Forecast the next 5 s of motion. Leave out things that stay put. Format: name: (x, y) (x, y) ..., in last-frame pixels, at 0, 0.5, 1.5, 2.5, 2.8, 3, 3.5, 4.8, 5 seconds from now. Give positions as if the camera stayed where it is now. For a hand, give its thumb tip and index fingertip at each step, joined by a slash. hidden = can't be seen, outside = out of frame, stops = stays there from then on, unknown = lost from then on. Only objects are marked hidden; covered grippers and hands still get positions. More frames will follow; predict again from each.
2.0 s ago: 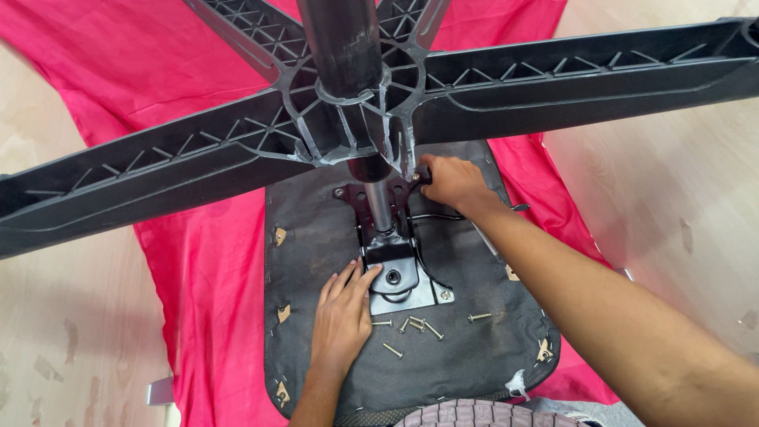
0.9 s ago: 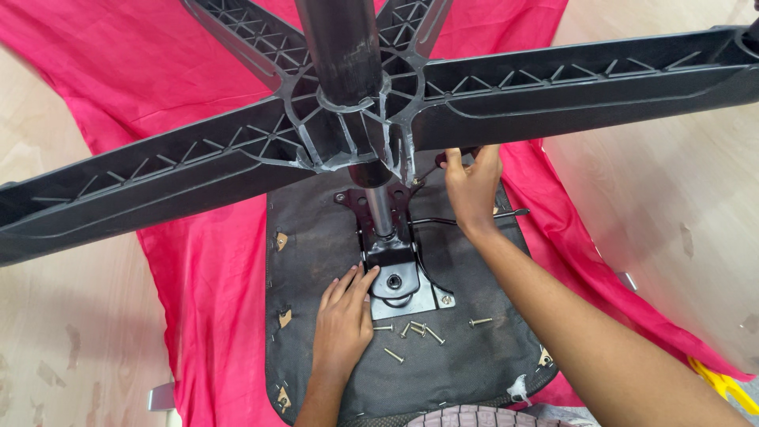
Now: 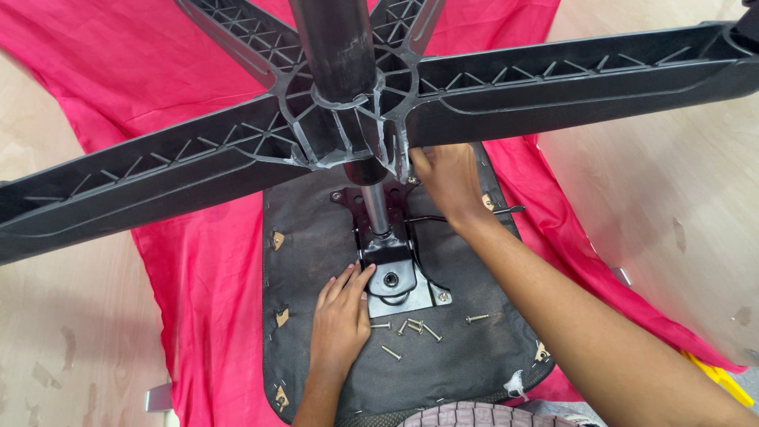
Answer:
left hand: (363, 294)/(368, 265) (362, 293)/(368, 266) (361, 294)/(367, 265) (360, 294)/(365, 266) (359, 294)/(365, 266) (358, 293)/(364, 265) (370, 294)/(349, 260) stops
right hand: (413, 147)/(416, 144) (418, 144)/(422, 147) (419, 139)/(432, 144) (418, 136)/(428, 143) (414, 134)/(423, 130) (418, 139)/(430, 141) (421, 139)/(431, 140) (422, 142)/(423, 137) (425, 137)/(430, 134)

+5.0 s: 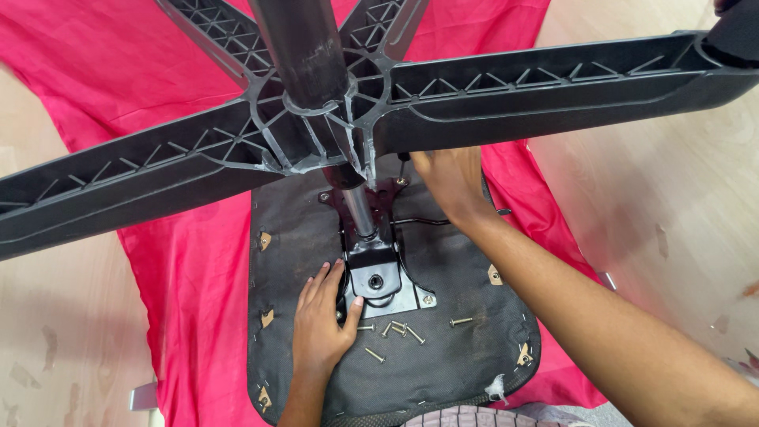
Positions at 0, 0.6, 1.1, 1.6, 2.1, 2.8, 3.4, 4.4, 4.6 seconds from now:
right hand: (410, 138)/(416, 135) (413, 142)/(415, 141) (407, 142)/(417, 143) (408, 144)/(408, 142) (406, 143)/(409, 137) (406, 144)/(405, 141) (415, 140)/(410, 137) (408, 143)/(409, 142) (407, 145)/(410, 150)

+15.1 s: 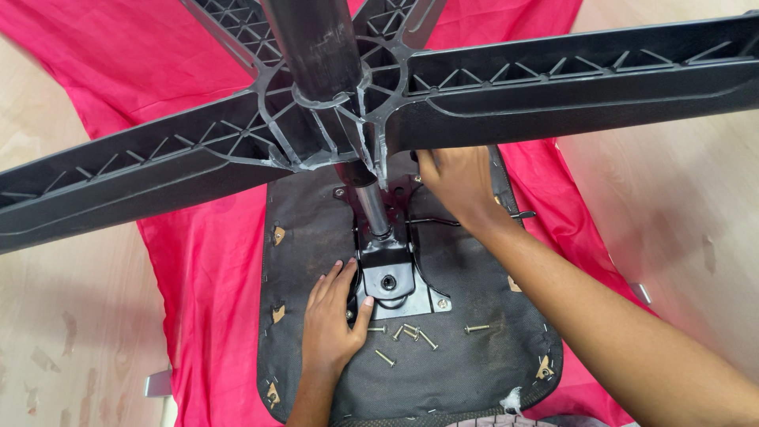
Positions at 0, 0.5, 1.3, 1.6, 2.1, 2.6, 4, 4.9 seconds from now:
black-handled screwdriver: (415, 157) (415, 156) (420, 155) (420, 155) (461, 184) (450, 250) (441, 310) (430, 269)
silver screw: (410, 326) (410, 326) (410, 326) (410, 326) (410, 326) (410, 326) hidden (379, 286)
left hand: (368, 297)/(352, 262) (368, 298)/(351, 262) (368, 299)/(351, 263) (369, 298)/(351, 263) (370, 299)/(351, 262) (371, 301)/(351, 284) (351, 306)/(349, 292) (388, 305)/(370, 288)
right hand: (415, 145)/(416, 139) (420, 144)/(420, 140) (432, 139)/(434, 140) (435, 140)/(433, 141) (488, 125)/(474, 142) (398, 217)/(403, 214) (415, 342)/(420, 326) (383, 284)/(397, 281)

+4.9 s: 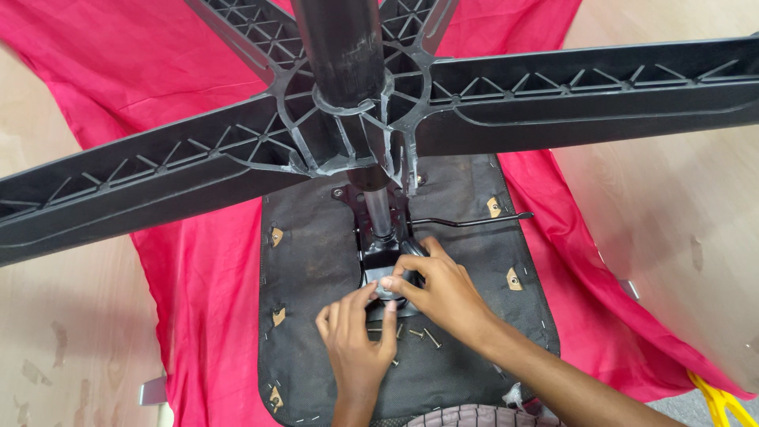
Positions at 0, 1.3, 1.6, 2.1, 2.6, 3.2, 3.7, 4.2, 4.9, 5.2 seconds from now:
black-handled screwdriver: (432, 268) (429, 275) (430, 276) (428, 274) (428, 274) (428, 275) (428, 276) (427, 275) (407, 286) (377, 283)
silver screw: (382, 285) (334, 186) (335, 188) (336, 186) (331, 185) (335, 187) (334, 187) (336, 186) stops
left hand: (389, 303)/(372, 288) (334, 191)/(327, 184) (335, 193)/(328, 185) (337, 184)/(331, 184) (328, 183)/(328, 183) (333, 188)/(325, 189) (331, 186)/(328, 181) (332, 186)/(326, 189) (317, 204)/(317, 209) (354, 272)/(370, 271)
right hand: (385, 283)/(398, 280) (384, 282)/(389, 278) (384, 282)/(389, 279) (386, 282)/(390, 278) (386, 282)/(389, 279) (388, 283)/(390, 281) (388, 284)/(390, 281) (388, 284)/(390, 280) (378, 281)/(380, 246) (365, 288)/(349, 252)

